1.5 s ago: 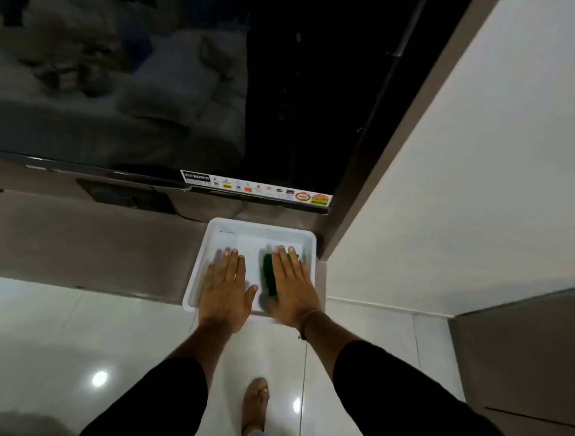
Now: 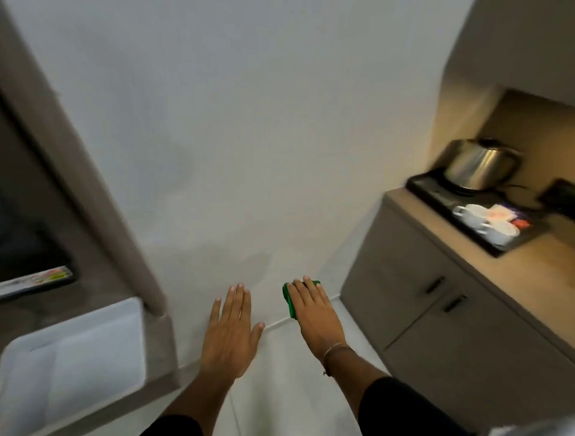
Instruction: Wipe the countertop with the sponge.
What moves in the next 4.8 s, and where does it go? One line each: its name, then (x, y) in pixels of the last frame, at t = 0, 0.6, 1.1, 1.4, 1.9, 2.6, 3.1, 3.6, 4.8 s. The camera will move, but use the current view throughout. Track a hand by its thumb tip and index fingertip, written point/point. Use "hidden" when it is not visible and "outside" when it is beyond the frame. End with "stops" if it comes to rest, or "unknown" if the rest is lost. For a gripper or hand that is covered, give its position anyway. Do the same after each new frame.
green sponge: (298, 298) (535, 318) outside outside outside outside outside outside (556, 273)
left hand: (269, 319)/(250, 289) (483, 300)/(477, 269) (544, 291)/(543, 268) (539, 292)/(536, 271) stops
right hand: (314, 309)/(300, 279) (542, 333)/(546, 300) outside (571, 317)/outside outside outside outside outside (562, 288)/(558, 266)

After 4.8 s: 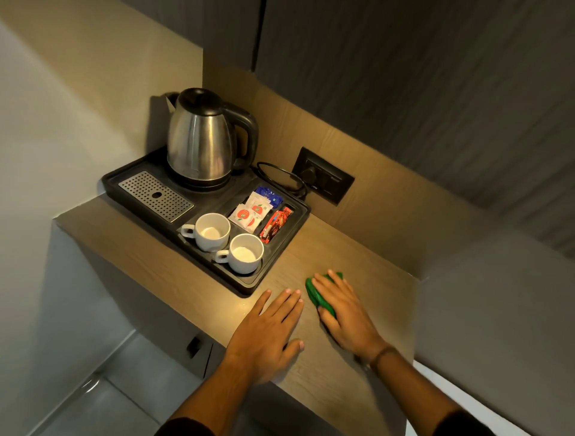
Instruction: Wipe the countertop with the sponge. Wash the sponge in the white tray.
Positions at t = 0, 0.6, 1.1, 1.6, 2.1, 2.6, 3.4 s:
green sponge: (322, 291) (356, 326) (353, 337) (330, 366) outside hidden hidden
left hand: (305, 338)/(301, 298) (304, 340)/(301, 299) (303, 341)/(301, 299) outside/(195, 372) unknown
right hand: (328, 311)/(322, 281) (351, 334)/(354, 302) (338, 350)/(352, 312) (316, 394)/(322, 352) outside unknown

